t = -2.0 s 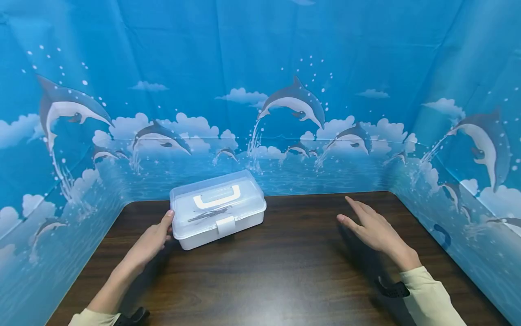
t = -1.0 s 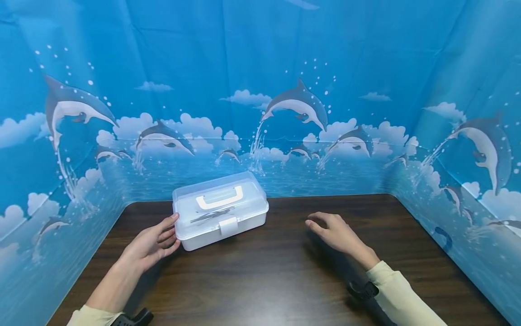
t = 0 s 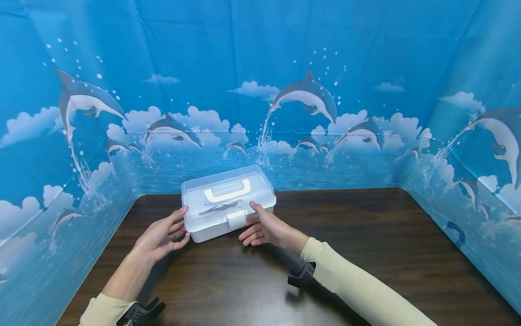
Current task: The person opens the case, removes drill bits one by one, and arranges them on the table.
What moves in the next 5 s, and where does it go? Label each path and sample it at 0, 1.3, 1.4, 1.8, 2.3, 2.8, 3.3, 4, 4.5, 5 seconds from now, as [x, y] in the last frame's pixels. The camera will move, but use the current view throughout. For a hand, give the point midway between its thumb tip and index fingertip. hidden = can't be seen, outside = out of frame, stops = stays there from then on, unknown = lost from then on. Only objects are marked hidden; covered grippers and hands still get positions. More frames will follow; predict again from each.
white plastic case with clear lid: [229, 204] [228, 203] [228, 203] [229, 203] [229, 203] [229, 203] [229, 203] [231, 204] [234, 209] [246, 224]
left hand: [179, 211] [178, 209] [177, 209] [178, 209] [179, 209] [174, 207] [192, 213] [190, 207] [187, 197] [183, 196]
right hand: [240, 215] [232, 214] [231, 214] [233, 218] [238, 228] [263, 211] [257, 194] [262, 194] [271, 187] [286, 180]

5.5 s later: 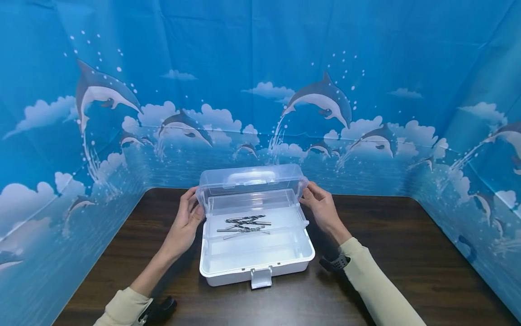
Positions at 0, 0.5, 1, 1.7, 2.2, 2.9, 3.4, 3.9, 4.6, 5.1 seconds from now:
white plastic case with clear lid: [256, 227] [254, 234] [257, 244] [255, 245] stops
left hand: [193, 196] [194, 196] [199, 210] [203, 218] [202, 208] [216, 212] stops
right hand: [295, 184] [294, 185] [292, 189] [290, 203] [291, 203] [295, 187] [272, 192] [256, 199] stops

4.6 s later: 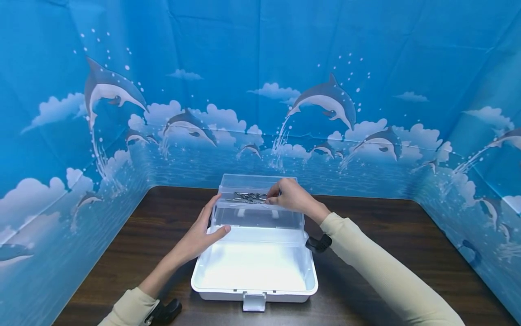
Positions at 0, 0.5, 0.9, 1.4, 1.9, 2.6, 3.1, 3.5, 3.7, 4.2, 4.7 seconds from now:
dark twist drill bit: hidden hidden [253, 196] [256, 190] [269, 189] [294, 185] [314, 188] [320, 195] [320, 201] [318, 209] [318, 211]
right hand: [260, 202] [260, 202] [262, 201] [267, 195] [280, 192] [305, 189] [324, 192] [331, 199] [330, 203] [328, 209] [326, 212]

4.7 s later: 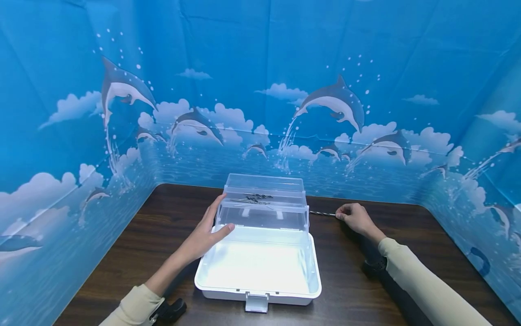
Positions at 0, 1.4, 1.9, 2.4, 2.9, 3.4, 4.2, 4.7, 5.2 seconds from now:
thin silver drill bit: hidden hidden hidden hidden hidden hidden hidden [258, 196] [270, 193]
right hand: [331, 215] [320, 196] [293, 192] [272, 194] [254, 202] [255, 205] [258, 200] [264, 196] [274, 193]

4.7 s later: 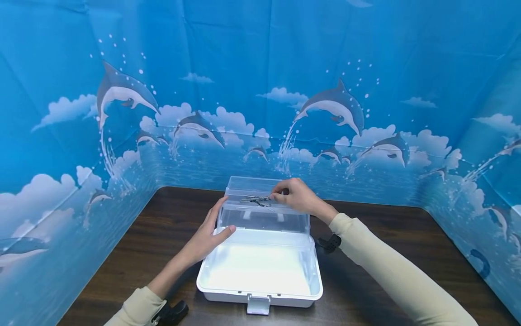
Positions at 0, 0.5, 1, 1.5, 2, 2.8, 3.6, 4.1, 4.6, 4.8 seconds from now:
thin silver drill bit: [259, 198] [272, 195] [292, 189] [315, 189] [329, 199] [325, 217] stops
right hand: [265, 198] [275, 195] [297, 192] [322, 193] [337, 204] [332, 218] [330, 221] [330, 221] [331, 209] [326, 204]

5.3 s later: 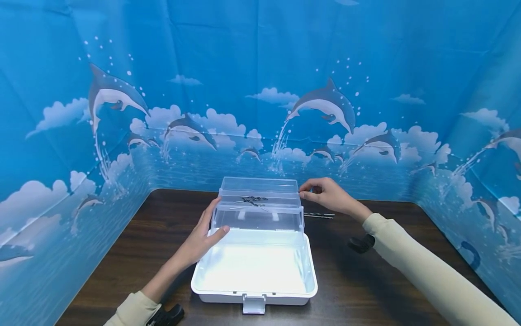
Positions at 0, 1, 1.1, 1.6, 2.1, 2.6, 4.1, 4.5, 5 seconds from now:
small twist drill bit: hidden hidden hidden hidden [260, 202] [259, 201] [296, 186] [318, 191] [322, 205]
right hand: [294, 194] [257, 207] [257, 207] [259, 207] [266, 208] [266, 204] [306, 188] [326, 194] [331, 207]

